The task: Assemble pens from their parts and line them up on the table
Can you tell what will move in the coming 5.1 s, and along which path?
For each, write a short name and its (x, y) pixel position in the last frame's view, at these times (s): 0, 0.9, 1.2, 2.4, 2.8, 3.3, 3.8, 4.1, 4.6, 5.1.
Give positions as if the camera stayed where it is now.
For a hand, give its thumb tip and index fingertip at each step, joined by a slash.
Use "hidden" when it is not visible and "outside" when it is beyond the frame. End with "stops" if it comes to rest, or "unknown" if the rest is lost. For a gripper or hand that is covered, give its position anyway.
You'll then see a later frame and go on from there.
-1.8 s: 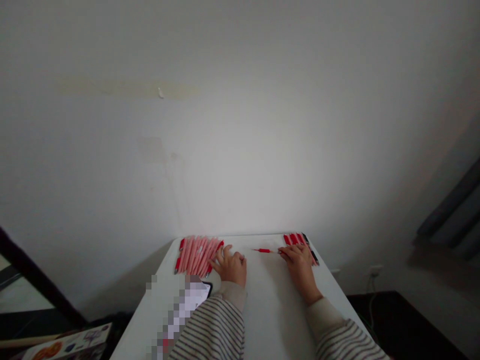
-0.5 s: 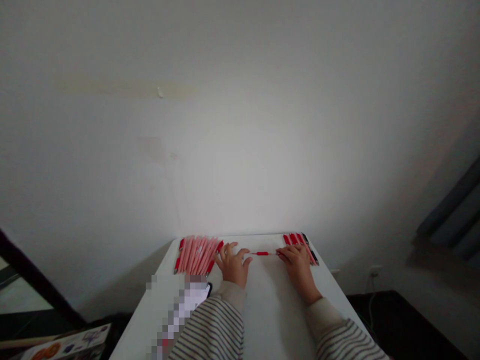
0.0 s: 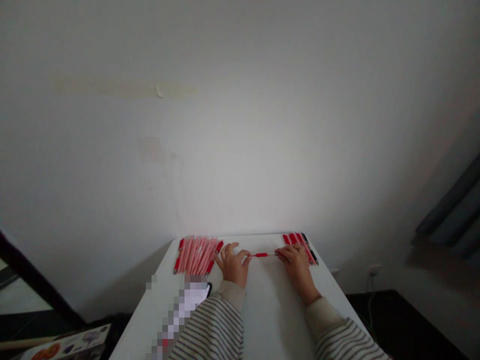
thin red ink refill: (261, 255) (244, 252) (242, 252) (246, 253) stops
red rubber pen grip: (262, 255) (267, 251) (268, 250) (268, 249) (267, 248) (265, 250) (259, 256) (257, 255) (254, 253) (250, 254)
left hand: (248, 258)/(249, 256) (236, 254)/(238, 253) (234, 253)/(235, 252) (244, 263)/(243, 261) (244, 262)/(243, 261) (253, 259)/(251, 253) (255, 259)/(256, 256) (253, 259)/(255, 255) (249, 257)/(251, 254) (251, 258)/(249, 256)

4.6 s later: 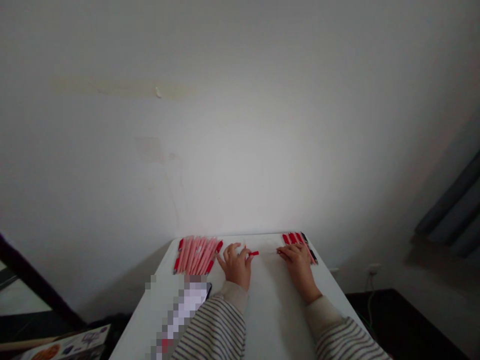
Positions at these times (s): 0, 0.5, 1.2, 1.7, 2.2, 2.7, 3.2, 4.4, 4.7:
left hand: (249, 257)/(250, 253) (251, 257)/(248, 256) (251, 256)/(247, 252) (251, 257)/(247, 253) (259, 260)/(257, 254) (257, 258)/(257, 258) (257, 256)/(257, 256) stops
right hand: (281, 251)/(277, 250) (283, 250)/(280, 249) (283, 250)/(280, 249) (283, 250)/(279, 250) (279, 254)/(275, 252) (273, 257)/(270, 255) (275, 255)/(272, 253) stops

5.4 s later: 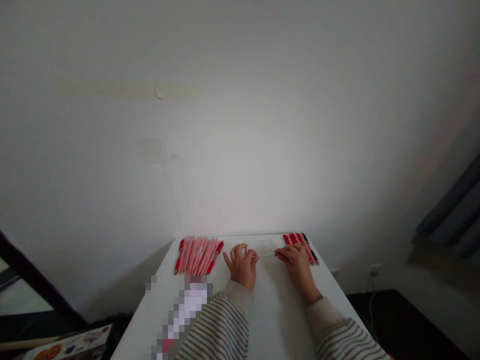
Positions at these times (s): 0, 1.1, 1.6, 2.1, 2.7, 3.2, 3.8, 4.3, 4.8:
left hand: (255, 258)/(256, 255) (259, 258)/(257, 257) (259, 258)/(255, 256) (260, 259)/(255, 256) (260, 260)/(256, 256) (258, 259)/(256, 256) (256, 259)/(254, 253) (260, 259)/(257, 256) (265, 261)/(265, 256)

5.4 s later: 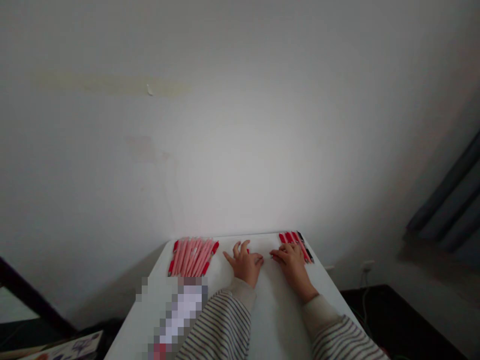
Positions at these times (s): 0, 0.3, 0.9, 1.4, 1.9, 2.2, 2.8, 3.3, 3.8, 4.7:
small red pen plunger: hidden hidden (267, 258) (265, 256) (262, 253) (260, 252) (257, 254) stops

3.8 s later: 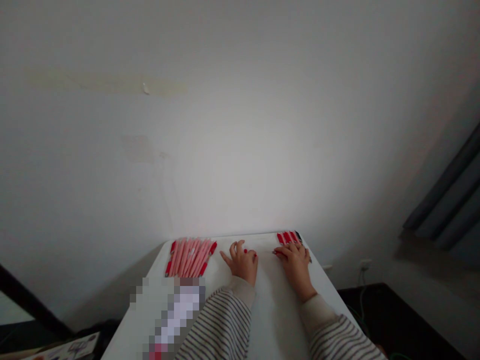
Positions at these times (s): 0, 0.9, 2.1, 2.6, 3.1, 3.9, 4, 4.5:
left hand: (256, 258)/(256, 256) (254, 259)/(256, 255) (263, 260)/(264, 257) (263, 259)/(263, 258) (263, 258)/(262, 258) (255, 252)/(253, 246) (251, 251)/(248, 244) (240, 257)/(228, 247)

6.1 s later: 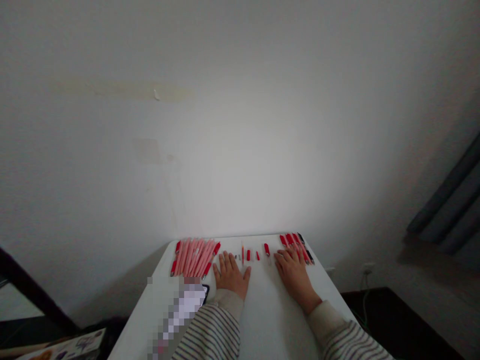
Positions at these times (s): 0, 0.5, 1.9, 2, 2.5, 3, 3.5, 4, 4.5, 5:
tiny white pen cam: (263, 257) (263, 257) (262, 256) (262, 255) (272, 255) (272, 256) (273, 255) (272, 255) (269, 257) (268, 258)
left hand: (246, 266)/(230, 254) (246, 266)/(230, 254) (246, 266)/(230, 254) (246, 266)/(230, 254) (245, 265)/(242, 251) (259, 262)/(257, 257) (259, 256)/(258, 256) (256, 257)/(258, 256) stops
right hand: (278, 261)/(273, 256) (278, 261)/(274, 256) (263, 255)/(260, 255) (264, 254)/(260, 253) (274, 255)/(274, 256) (273, 256)/(274, 256) (275, 256)/(275, 255) (275, 255)/(273, 254) (270, 258)/(267, 256) (269, 260)/(265, 257)

